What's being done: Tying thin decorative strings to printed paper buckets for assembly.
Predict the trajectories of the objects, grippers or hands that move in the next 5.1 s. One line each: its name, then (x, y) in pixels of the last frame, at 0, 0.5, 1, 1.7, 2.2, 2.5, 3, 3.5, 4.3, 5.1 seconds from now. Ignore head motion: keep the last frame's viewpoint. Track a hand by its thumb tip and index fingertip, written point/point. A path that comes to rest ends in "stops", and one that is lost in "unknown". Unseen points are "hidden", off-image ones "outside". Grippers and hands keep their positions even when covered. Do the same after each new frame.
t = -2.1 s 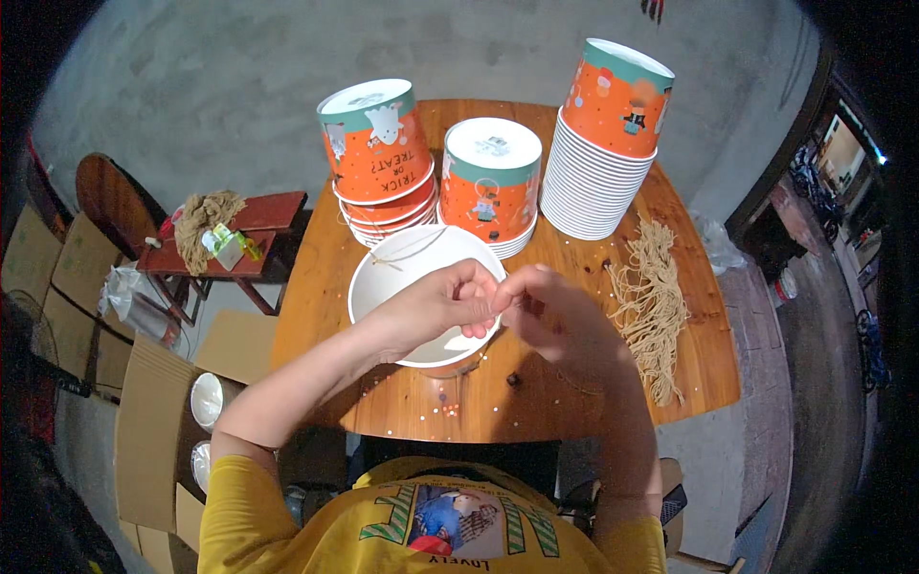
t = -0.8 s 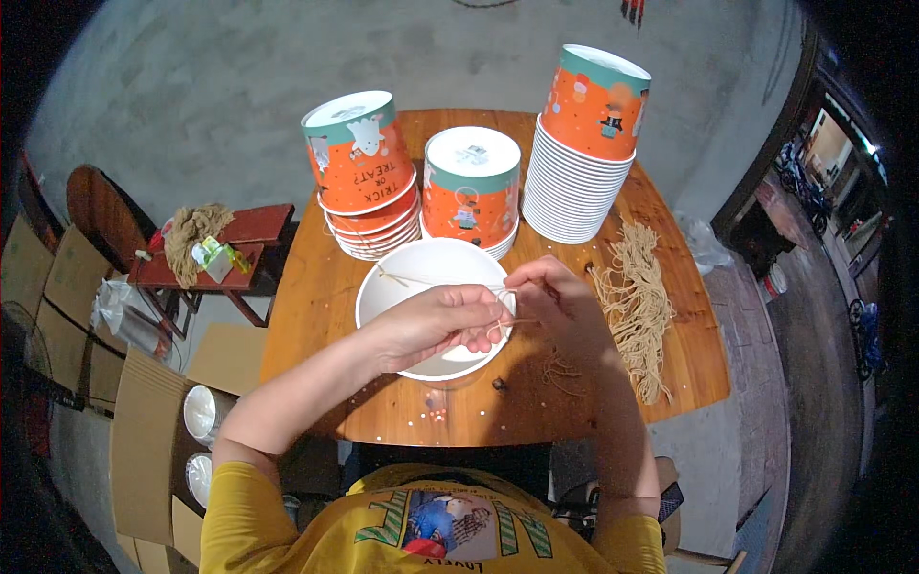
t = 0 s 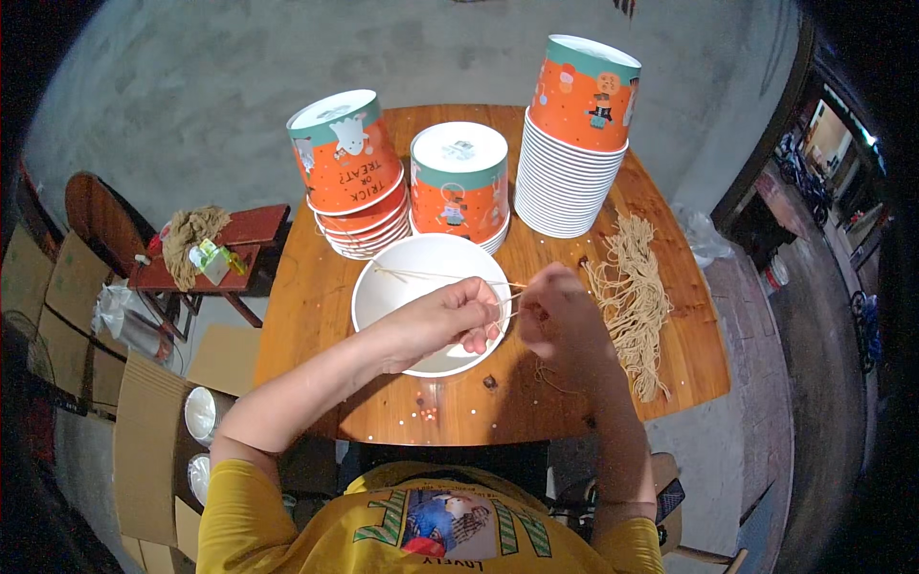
thin twine string: (467, 280) (468, 289) (467, 288) (439, 288) (432, 279) (439, 278) (440, 273) (455, 276) stops
left hand: (498, 308)/(494, 318) (500, 316)/(504, 313) (499, 323)/(503, 314) (506, 334)/(509, 306) (510, 322)/(507, 295) (508, 317)/(508, 298) (513, 318)/(509, 317) (509, 316)/(504, 307) (506, 324)/(506, 317) (510, 316)/(504, 311)
right hand: (523, 316)/(526, 306) (510, 338)/(513, 331) (523, 345)/(513, 336) (521, 328)/(530, 320) (518, 334)/(523, 316) (518, 322)/(519, 318) (519, 320)/(525, 314) (514, 323)/(525, 317) (519, 333)/(527, 322) (513, 338)/(527, 329)

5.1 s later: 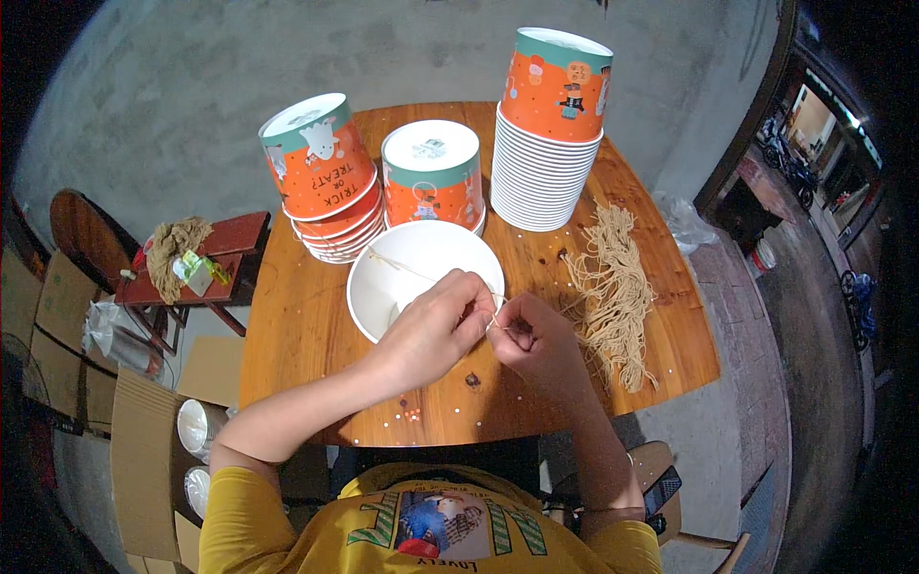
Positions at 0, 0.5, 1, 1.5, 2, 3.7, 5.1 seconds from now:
thin twine string: (431, 280) (437, 280) (434, 278) (433, 276) (422, 274) (438, 280) (449, 275)
left hand: (486, 313)/(480, 308) (484, 315)/(481, 305) (478, 320)/(478, 302) (483, 317)/(479, 306) (490, 314)/(487, 297) (472, 328)/(475, 321) (482, 318)/(477, 317)
right hand: (492, 335)/(506, 325) (493, 334)/(505, 323) (493, 333)/(505, 323) (492, 331)/(504, 326) (501, 319)/(509, 307) (504, 324)/(510, 314) (501, 333)/(510, 319)

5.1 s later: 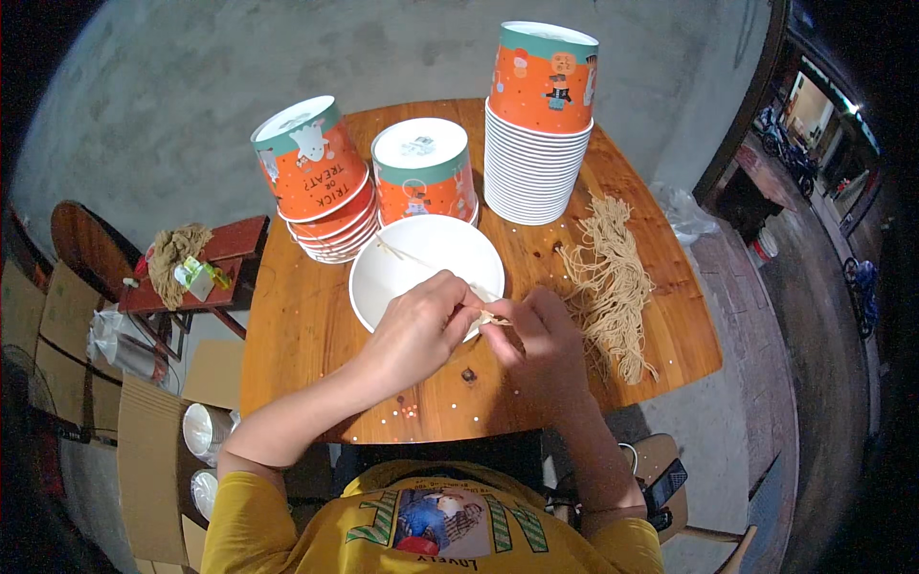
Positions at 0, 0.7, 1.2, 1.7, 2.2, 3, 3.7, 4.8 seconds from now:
thin twine string: (438, 270) (436, 278) (445, 285) (457, 284) (457, 283) (456, 282) (456, 281) (446, 276)
left hand: (472, 312)/(467, 311) (475, 333)/(473, 325) (480, 353)/(477, 329) (476, 342)/(468, 329) (475, 344)/(468, 328) unknown
right hand: (493, 327)/(501, 312) (506, 335)/(514, 323) (511, 328)/(513, 323) (507, 337)/(511, 329) (500, 339)/(504, 330) (502, 339)/(510, 328) (504, 339)/(512, 336) (497, 338)/(505, 327)

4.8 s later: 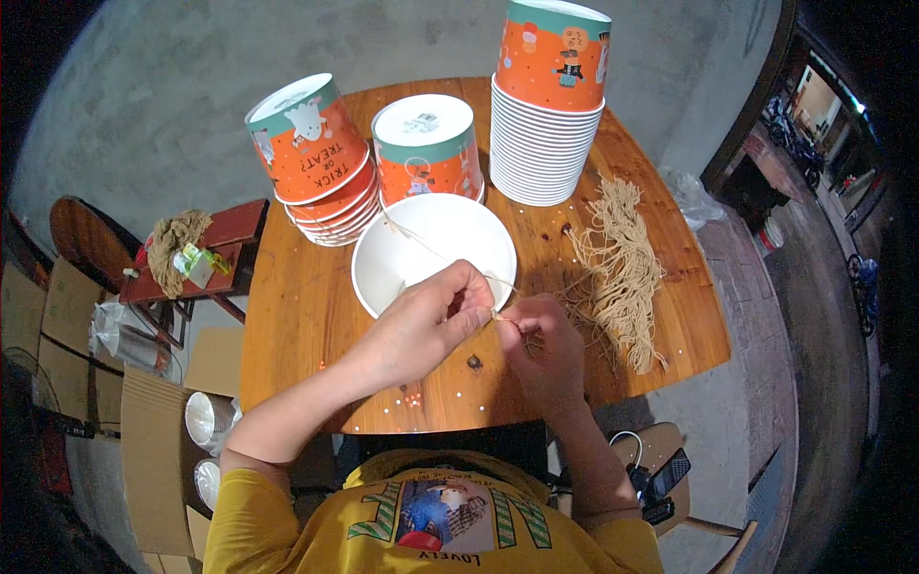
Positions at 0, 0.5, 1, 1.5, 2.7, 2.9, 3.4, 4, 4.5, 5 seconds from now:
thin twine string: (452, 260) (457, 262) (454, 259) (452, 261) (452, 260) (453, 261) (453, 262) (471, 259) (466, 277) (444, 267)
left hand: (487, 313)/(479, 307) (487, 317)/(481, 309) (487, 314)/(481, 307) (493, 316)/(483, 308) (489, 317)/(484, 307) (489, 319)/(486, 308) (488, 314)/(479, 300) (475, 312)/(481, 300) (481, 332)/(476, 309) (419, 329)/(406, 324)
right hand: (505, 325)/(514, 314) (501, 325)/(517, 308) (501, 324)/(512, 306) (504, 318)/(514, 309) (499, 329)/(514, 305) (513, 318)/(519, 312) (499, 324)/(504, 300) (508, 330)/(515, 315) (503, 328)/(511, 316) (460, 274)/(455, 266)

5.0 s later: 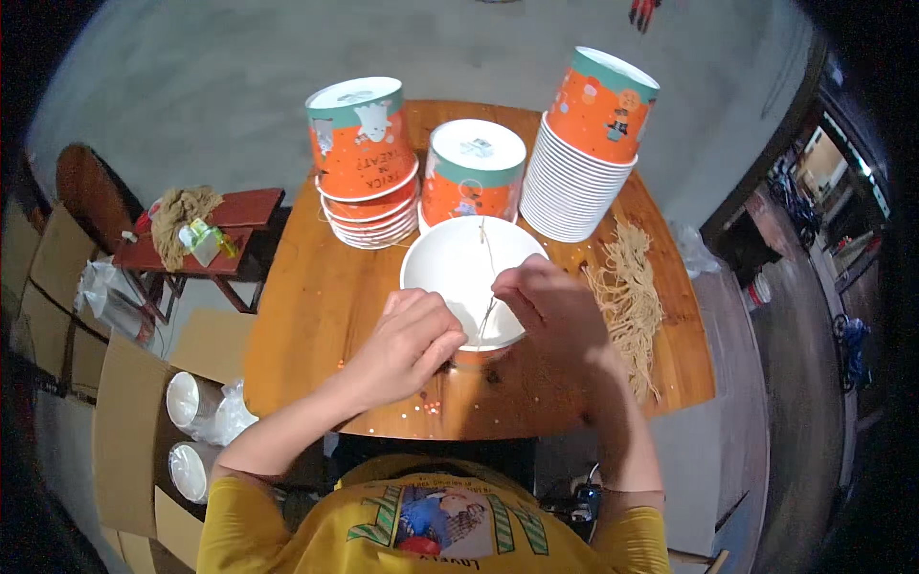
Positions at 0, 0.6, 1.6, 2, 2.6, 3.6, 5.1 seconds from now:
orange printed paper bucket: (474, 290) (456, 285) (456, 278) (381, 346) (350, 111) (364, 142) (364, 142)
thin twine string: (492, 286) (476, 278) (463, 270) hidden hidden hidden hidden
orange printed paper bucket: (472, 174) (472, 174) (472, 174) (472, 174) (472, 174) (475, 169) (540, 247)
left hand: (463, 339)/(451, 333) (461, 343)/(449, 343) (466, 354)/(464, 341) (385, 256)/(394, 254) (266, 248)/(277, 233) (444, 242)/(427, 211) (311, 262)/(317, 239)
right hand: (506, 294)/(503, 286) (493, 258)/(494, 265) (476, 269)/(482, 266) (486, 324)/(481, 322) (407, 143)/(400, 156) (492, 168)/(500, 164) (578, 310)/(579, 300)

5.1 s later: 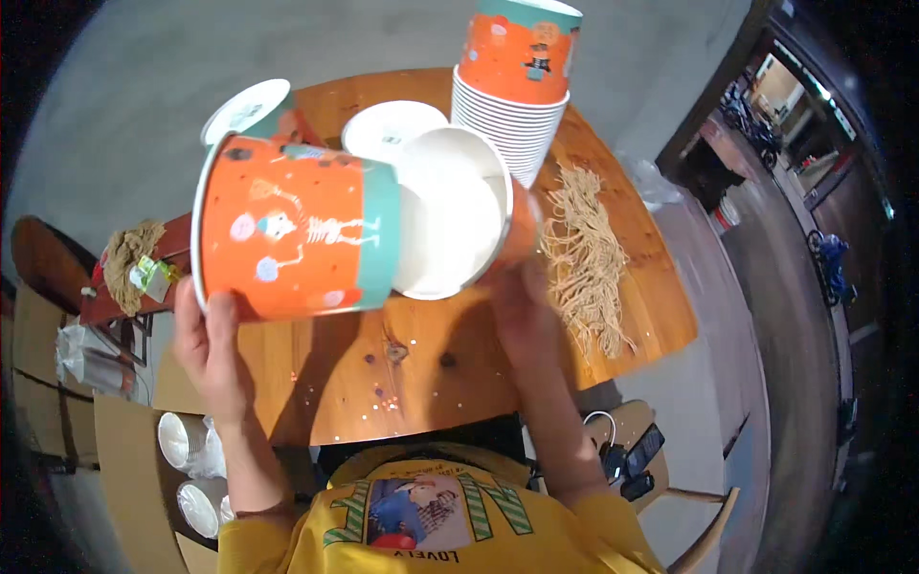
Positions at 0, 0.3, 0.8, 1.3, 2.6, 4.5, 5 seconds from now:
orange printed paper bucket: (467, 212) (450, 218) (484, 239) stops
orange printed paper bucket: (294, 230) (281, 274) (303, 293) (304, 287) (307, 287) (310, 284) (314, 295)
thin twine string: hidden hidden hidden hidden (405, 347) (417, 348) (358, 338)
left hand: (218, 293)/(220, 267) (270, 337)/(260, 323) (333, 362)/(327, 350) (339, 357)/(331, 334) (362, 389)/(361, 384) (308, 359)/(300, 332) (277, 329)/(291, 303)
right hand: (527, 270)/(527, 258) (501, 280)/(496, 264) (540, 296)/(539, 280) (524, 360)/(529, 337) (454, 329)/(447, 325) (418, 335)/(419, 327) (369, 329)/(368, 324)

